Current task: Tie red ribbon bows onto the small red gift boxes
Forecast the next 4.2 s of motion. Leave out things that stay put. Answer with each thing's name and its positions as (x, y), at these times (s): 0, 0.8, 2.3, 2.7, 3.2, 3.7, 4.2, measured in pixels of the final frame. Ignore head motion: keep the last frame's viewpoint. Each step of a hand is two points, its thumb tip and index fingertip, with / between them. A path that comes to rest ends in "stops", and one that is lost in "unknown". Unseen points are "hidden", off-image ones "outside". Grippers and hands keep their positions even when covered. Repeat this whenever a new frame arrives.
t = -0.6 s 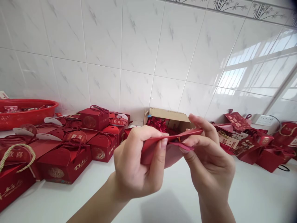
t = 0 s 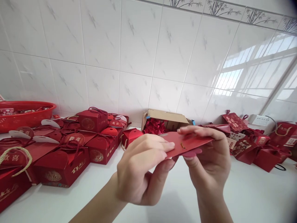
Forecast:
red gift bag with strap handle and window: (183, 145) (167, 153) (171, 155) (171, 156) (180, 157) (176, 160) (168, 157)
left hand: (168, 160)/(179, 160) (126, 125)/(132, 118) (158, 153)/(180, 151) (165, 159)/(184, 164) (158, 174)/(187, 176) (160, 154)/(176, 159) (164, 147)/(164, 129)
right hand: (184, 149)/(202, 133) (171, 158)/(187, 153) (175, 165)/(193, 163) (176, 165)/(193, 164) (182, 168)/(202, 174) (175, 160)/(195, 161) (175, 153)/(197, 156)

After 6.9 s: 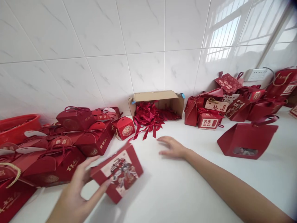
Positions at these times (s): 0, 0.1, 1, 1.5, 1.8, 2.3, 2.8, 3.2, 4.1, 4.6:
red gift box with couple illustration: (119, 173) (136, 164) (183, 116) (181, 119) stops
small red gift box with rope handle: (124, 128) (124, 128) (124, 128) (127, 130) (128, 166) (131, 168) (134, 168) (133, 172) (131, 176) (133, 175)
red satin ribbon: hidden hidden hidden hidden (151, 140) (150, 141) (153, 147) (157, 155) (149, 165) (161, 137)
left hand: (115, 175)/(107, 157) (130, 169)/(123, 154) (130, 135)/(113, 124) (123, 135)/(120, 127) (113, 159)/(119, 151) (121, 153)/(122, 149) (131, 158)/(136, 152) (132, 161)/(138, 157) (123, 156)/(126, 159) (127, 156)/(135, 158)
right hand: (162, 154)/(159, 138) (163, 173)/(155, 142) (180, 129)/(189, 117) (150, 144)/(150, 138) (160, 162)/(154, 162) (157, 149)/(153, 155) unknown

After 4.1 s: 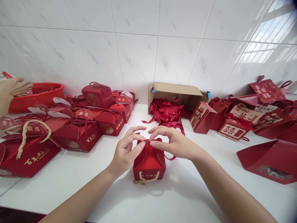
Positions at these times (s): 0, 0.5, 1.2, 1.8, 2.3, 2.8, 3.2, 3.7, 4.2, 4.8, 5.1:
small red gift box with rope handle: (149, 162) (149, 161) (153, 168) stops
red satin ribbon: (170, 156) (199, 132) (164, 174) (163, 168) (164, 170) (140, 148) (153, 148) (154, 142) (155, 144) (158, 146) (158, 144)
left hand: (144, 141)/(147, 144) (147, 142)/(153, 146) (134, 133)/(142, 145) (136, 133)/(142, 145) (138, 139)/(138, 150) (103, 149)/(98, 154) (133, 175)/(135, 179) (121, 135)/(122, 134) (119, 139)/(120, 138) (127, 106)/(129, 103) (148, 85)/(150, 91)
right hand: (151, 143)/(149, 144) (221, 116)/(222, 110) (149, 142)/(150, 149) (146, 148)/(145, 153) (146, 148)/(144, 154) (177, 150)/(174, 151) (175, 150)/(164, 156) (188, 140)/(190, 142) (182, 149)/(190, 151) (208, 115)/(197, 116) (201, 95)/(192, 101)

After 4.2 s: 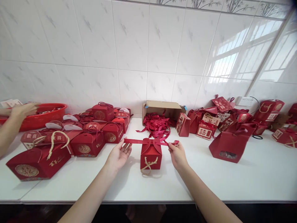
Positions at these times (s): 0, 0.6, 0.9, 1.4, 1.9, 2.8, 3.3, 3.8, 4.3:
red satin ribbon: (150, 142) (152, 136) (152, 134) (153, 133) (152, 134) (149, 125) (153, 128) (150, 147) (150, 148)
left hand: (124, 141)/(126, 140) (136, 114)/(136, 114) (146, 105)/(147, 107) (146, 102)/(146, 102) (146, 102)/(146, 102) (148, 114)/(148, 109) (142, 118)/(140, 115) (123, 147)/(119, 148) (146, 146)/(139, 149)
right hand: (168, 142)/(174, 145) (174, 116)/(171, 118) (168, 108)/(167, 111) (167, 103)/(165, 105) (162, 104)/(163, 106) (157, 117)/(148, 120) (173, 122)/(170, 129) (180, 146)/(180, 141) (152, 148)/(159, 147)

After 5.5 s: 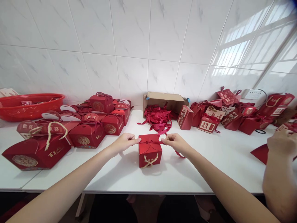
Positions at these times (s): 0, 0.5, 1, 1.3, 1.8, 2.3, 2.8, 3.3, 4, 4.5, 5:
small red gift box with rope handle: (150, 151) (150, 151) (150, 151) (150, 151) (150, 151) (150, 151) (150, 151) (150, 151) (146, 157) (147, 162) (145, 164)
red satin ribbon: (150, 142) (157, 139) (155, 138) (151, 140) (150, 143) (150, 136) (148, 140) (148, 140) (149, 144) (147, 147) (146, 151)
left hand: (144, 139)/(130, 143) (154, 144)/(151, 133) (151, 133)/(148, 126) (145, 137)/(141, 132) (142, 137)/(132, 146) (157, 119)/(156, 116) (146, 138)/(144, 141) (145, 142)/(144, 142) (146, 139)/(142, 136) (146, 145)/(148, 145) (145, 148)/(147, 146)
right hand: (160, 139)/(168, 144) (166, 131)/(166, 137) (156, 139)/(155, 134) (151, 136)/(154, 139) (152, 139)/(151, 141) (147, 140)/(151, 148) (149, 138)/(154, 137) (149, 142)/(146, 141) (150, 140)/(147, 148) (156, 151)/(153, 148) (153, 150)/(145, 151)

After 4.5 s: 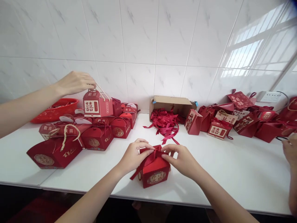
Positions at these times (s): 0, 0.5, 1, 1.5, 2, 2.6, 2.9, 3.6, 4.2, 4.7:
small red gift box with rope handle: (154, 167) (153, 170) (154, 171) (153, 170) (152, 171) (152, 169) (153, 169) (152, 173) (153, 175) (153, 175)
red satin ribbon: (154, 152) (153, 155) (152, 155) (150, 158) (153, 159) (154, 157) (154, 156) (159, 158) stops
left hand: (152, 149)/(155, 150) (152, 152)/(154, 151) (150, 154)/(153, 151) (148, 150)/(149, 152) (153, 158)/(150, 158) (156, 158)/(145, 157) (157, 150)/(149, 154) (158, 157)/(147, 157) (158, 162)/(148, 157) (157, 157)/(149, 156)
right hand: (163, 156)/(160, 153) (160, 155)/(152, 155) (162, 158)/(149, 153) (161, 160)/(148, 162) (160, 162)/(149, 165) (159, 162)/(149, 165) (161, 161)/(149, 165) (169, 152)/(167, 156) (173, 152)/(170, 153) (162, 155)/(164, 157)

